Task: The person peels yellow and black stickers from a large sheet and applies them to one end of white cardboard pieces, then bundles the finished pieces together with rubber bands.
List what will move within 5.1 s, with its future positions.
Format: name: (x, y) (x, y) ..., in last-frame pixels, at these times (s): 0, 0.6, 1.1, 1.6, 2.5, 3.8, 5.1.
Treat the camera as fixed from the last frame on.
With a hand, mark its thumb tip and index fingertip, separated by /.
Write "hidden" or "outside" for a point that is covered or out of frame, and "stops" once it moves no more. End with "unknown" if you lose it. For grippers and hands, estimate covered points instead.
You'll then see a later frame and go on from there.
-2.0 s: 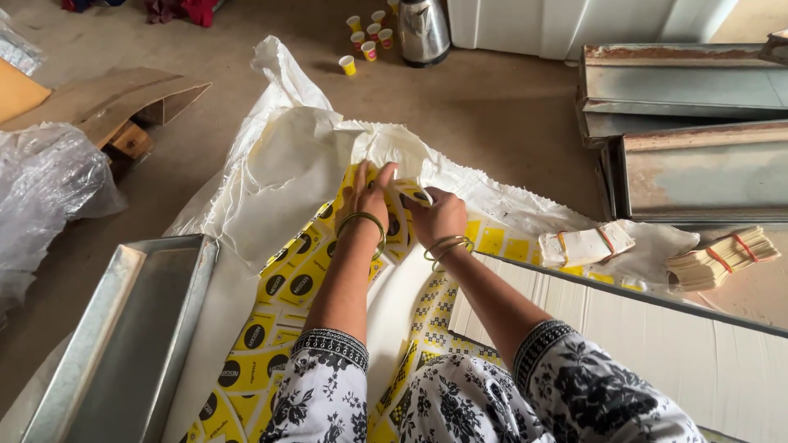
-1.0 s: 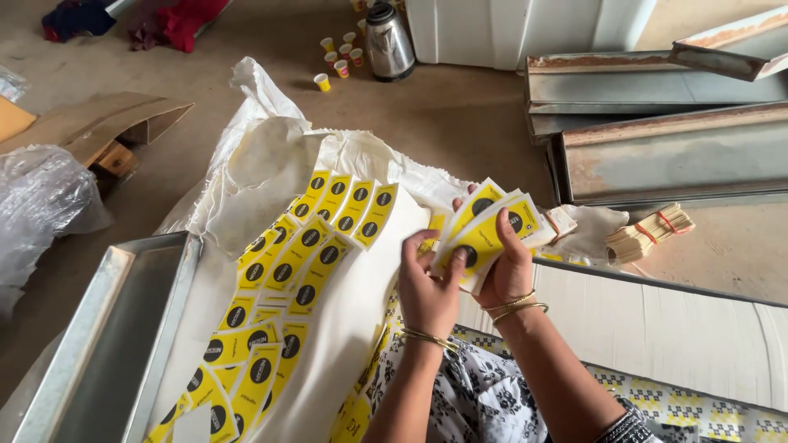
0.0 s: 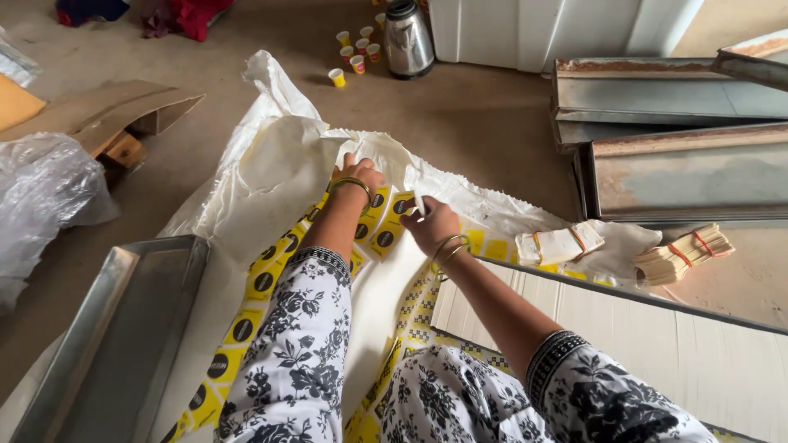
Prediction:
stack of yellow printed paper blanks: (419, 203) (417, 195) (397, 180) (384, 181) (394, 194) (392, 151) outside
white cover sheet with yellow printed underside: (273, 182) (273, 182) (260, 194) (275, 195) stops
left hand: (369, 194)/(383, 181) (366, 179)/(376, 174) (359, 147)/(371, 133) (345, 190)/(343, 186) (356, 202)/(356, 199) (376, 145)/(379, 138) outside/(658, 433)
right hand: (403, 218)/(407, 208) (394, 209)/(402, 199) (379, 200)/(394, 195) (373, 202)/(390, 195) (384, 204)/(395, 188) (389, 173)/(396, 173) outside/(734, 442)

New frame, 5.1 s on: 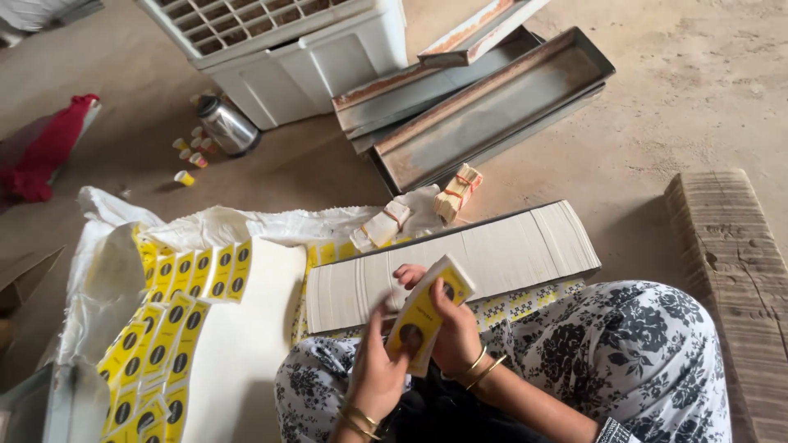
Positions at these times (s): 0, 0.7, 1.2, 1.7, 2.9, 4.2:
stack of yellow printed paper blanks: (427, 313) (287, 400) (299, 386) (319, 388) (305, 375) (291, 387)
left hand: (412, 329)/(388, 303) (274, 423)/(263, 402) (245, 439)/(249, 395) (318, 389)/(290, 344) (284, 380)/(290, 376) (288, 391)/(287, 384)
right hand: (434, 282)/(405, 284) (321, 399)/(310, 372) (325, 389)/(309, 364) (335, 363)/(326, 347) (316, 371)/(321, 361) (314, 377)/(301, 364)

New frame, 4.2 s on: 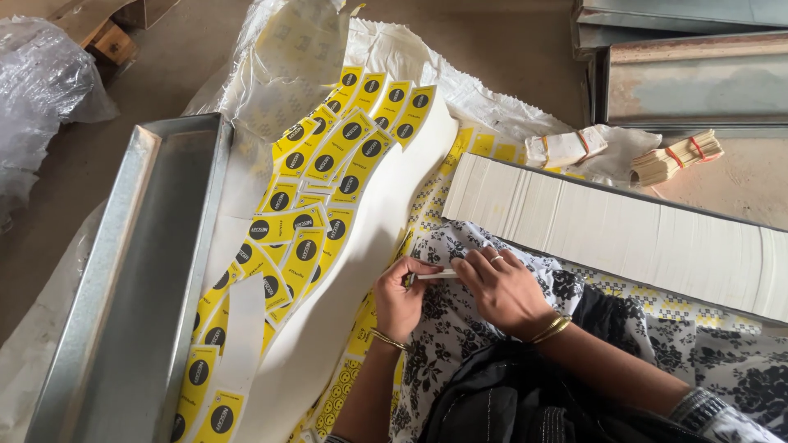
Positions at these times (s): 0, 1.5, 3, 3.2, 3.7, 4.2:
stack of yellow printed paper blanks: (438, 274) (470, 268) outside outside outside outside
left hand: (427, 275)/(435, 270) (452, 261)/(460, 257) outside outside outside outside
right hand: (469, 277)/(459, 259) (502, 279)/(489, 257) outside outside outside outside

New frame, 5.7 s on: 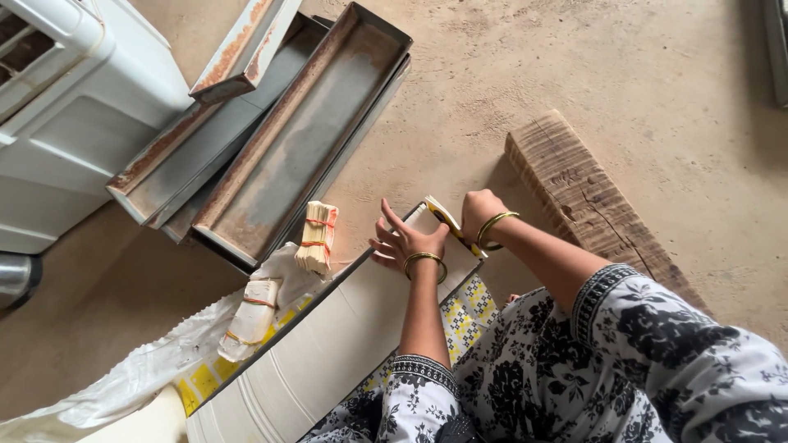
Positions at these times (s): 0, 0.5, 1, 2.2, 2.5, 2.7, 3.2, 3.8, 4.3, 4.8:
cream paper bundle with red rubber bands: (318, 236) (318, 236) (318, 236) (318, 236) (319, 234) (326, 233) (358, 168) (455, 196) (418, 206) (352, 242)
left hand: (446, 228)/(378, 200) (445, 225)/(377, 200) (452, 219)/(380, 198) (449, 225)/(379, 199) (335, 230)/(305, 220) (344, 231)/(324, 231) (378, 182)/(353, 157) (461, 225)/(454, 198) (430, 210)/(415, 195) (440, 234)/(414, 192)
right hand: (468, 239)/(469, 231) (451, 217)/(464, 220) (440, 207)/(440, 203) (458, 226)/(474, 212) (439, 197)/(443, 192) (434, 166)/(436, 161) (458, 123)/(452, 124) (502, 106)/(493, 105) (484, 117)/(474, 116) (453, 157)/(446, 160)

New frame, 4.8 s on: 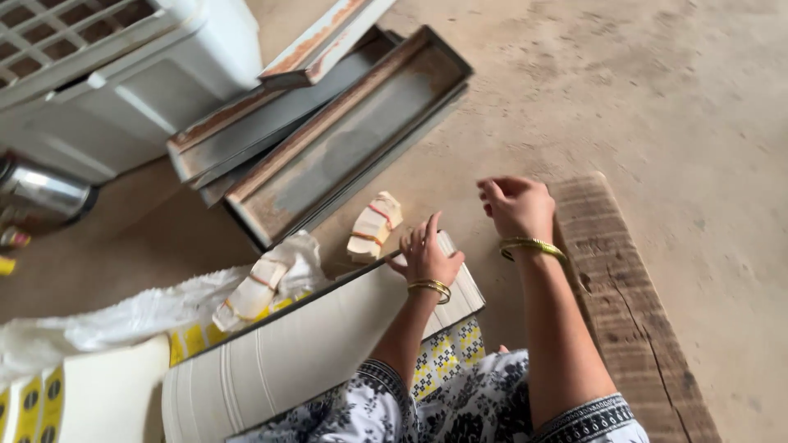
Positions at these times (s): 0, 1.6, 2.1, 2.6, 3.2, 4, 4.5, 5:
thin stack of yellow printed paper blanks: hidden hidden hidden hidden (32, 374) (242, 359) (330, 361) outside
left hand: (462, 250)/(447, 204) (67, 387)/(31, 389) (54, 389)/(20, 394) outside outside (189, 375)/(207, 366) (289, 357)/(280, 336) outside

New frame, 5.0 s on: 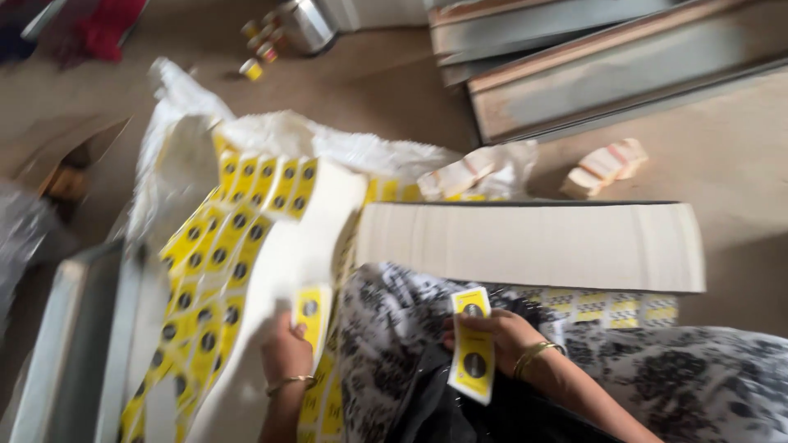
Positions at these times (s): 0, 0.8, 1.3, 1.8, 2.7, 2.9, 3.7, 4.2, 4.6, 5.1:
thin stack of yellow printed paper blanks: (472, 345) (349, 328) (342, 325) (340, 321) (377, 328) (382, 323) (380, 330) (336, 328) (333, 330) (345, 326)
yellow paper blank with black circles: (310, 322) (329, 384) (340, 381) (343, 383) (338, 382) (337, 382) (346, 347) hidden hidden hidden
left hand: (308, 324)/(303, 316) (301, 368)/(304, 357) (342, 398)/(321, 375) (339, 401)/(323, 371) (340, 334)/(319, 318) (341, 399)/(320, 377) (340, 353)/(337, 341) (317, 357)/(283, 326) (291, 362)/(308, 319) (315, 344)/(308, 310)
right hand: (464, 317)/(455, 324) (363, 329)/(359, 322) (359, 323)/(352, 313) (349, 324)/(348, 312) (370, 325)/(375, 324) (382, 314)/(376, 301) (381, 315)/(373, 305) (359, 327)/(343, 316) (365, 326)/(348, 308) (370, 323)/(359, 309)

